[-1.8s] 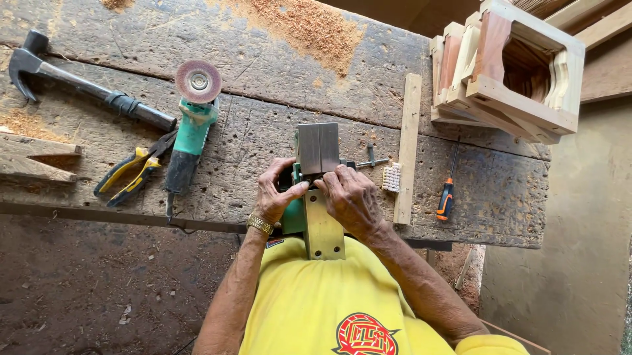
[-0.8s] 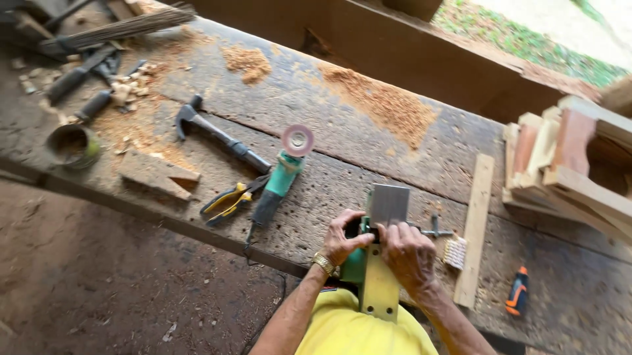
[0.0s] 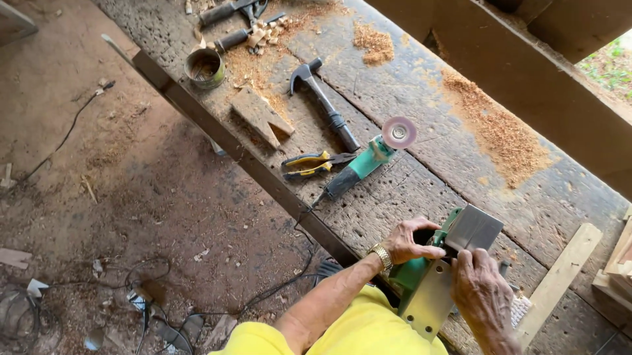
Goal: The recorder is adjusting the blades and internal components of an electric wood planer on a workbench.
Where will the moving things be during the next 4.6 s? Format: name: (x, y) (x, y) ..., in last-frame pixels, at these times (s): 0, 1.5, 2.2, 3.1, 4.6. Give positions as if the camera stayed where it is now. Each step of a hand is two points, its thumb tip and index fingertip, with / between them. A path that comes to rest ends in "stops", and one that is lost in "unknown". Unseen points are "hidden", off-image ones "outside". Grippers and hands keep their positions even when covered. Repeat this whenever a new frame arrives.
left hand: (440, 255)/(441, 230) (443, 252)/(443, 228) (440, 253)/(442, 231) (436, 253)/(439, 232) (427, 250)/(437, 232)

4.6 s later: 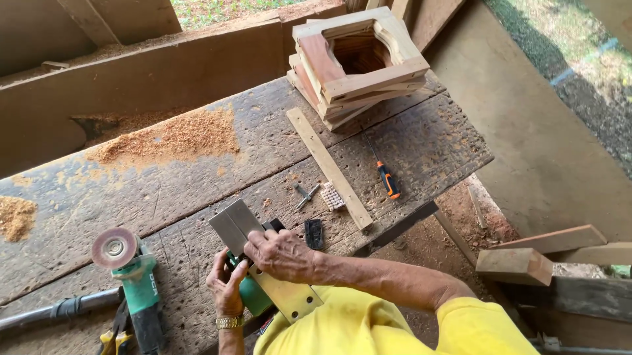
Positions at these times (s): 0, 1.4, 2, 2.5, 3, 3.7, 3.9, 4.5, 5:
green electric wood planer: (261, 258) (258, 260) (257, 261) (257, 261) (255, 263) (251, 266) stops
left hand: (245, 265)/(234, 246) (247, 264)/(234, 248) (247, 265)/(234, 248) (247, 265)/(234, 249) (243, 265)/(231, 252) (242, 268)/(229, 256) (236, 268)/(228, 255) (211, 272)/(226, 257) (237, 270)/(224, 257)
right hand: (256, 245)/(254, 242) (258, 247)/(256, 245) (263, 251)/(254, 251) (252, 253)/(254, 253) (273, 245)/(272, 240) (258, 250)/(259, 248) (259, 248)/(260, 247) (237, 266)/(239, 266) (271, 283)/(278, 237)

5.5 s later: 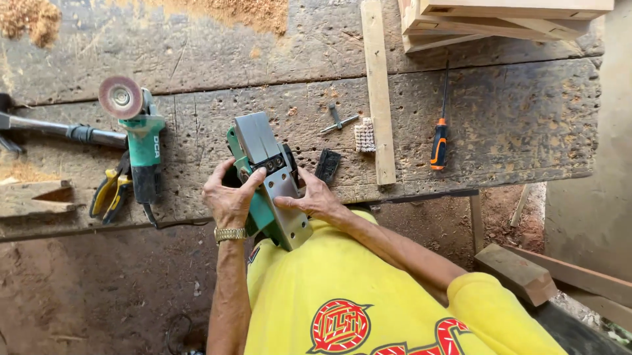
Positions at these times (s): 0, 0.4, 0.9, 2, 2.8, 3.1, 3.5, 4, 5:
small metal T-handle socket wrench: (338, 123) (338, 123) (323, 120) (270, 156) (278, 163) (279, 169) (274, 163) (274, 167) (277, 169)
right hand: (275, 200)/(291, 167) (308, 157)/(312, 147) (329, 133)/(332, 125) (283, 158)/(282, 159) (286, 167)/(282, 163) (281, 169)/(277, 164) (276, 152)/(285, 162) (280, 170)/(275, 166) (278, 170)/(277, 166)

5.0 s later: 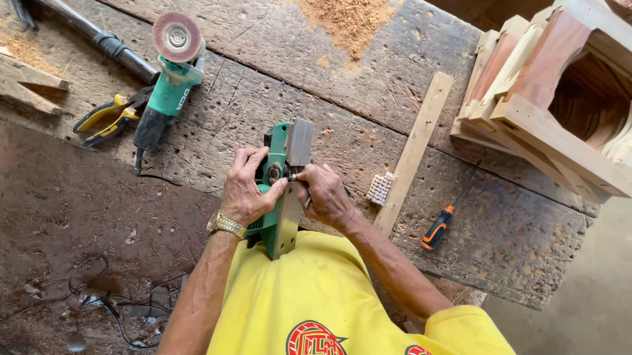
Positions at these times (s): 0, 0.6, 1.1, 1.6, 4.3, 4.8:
small metal T-handle socket wrench: (304, 189) (303, 186) (301, 183) (336, 156) (337, 172) (314, 171)
right hand: (298, 181)/(299, 178) (295, 184)/(298, 181) (294, 161)/(304, 181) (339, 147)/(341, 155) (333, 161)/(334, 171) (313, 168)/(310, 166)

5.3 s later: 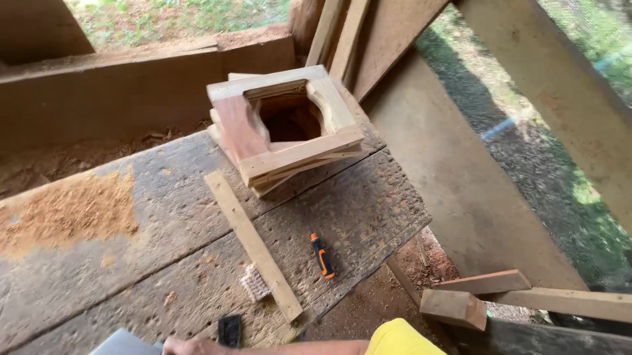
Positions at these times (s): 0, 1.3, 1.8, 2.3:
right hand: (174, 352)/(177, 346) outside outside (140, 353)/outside

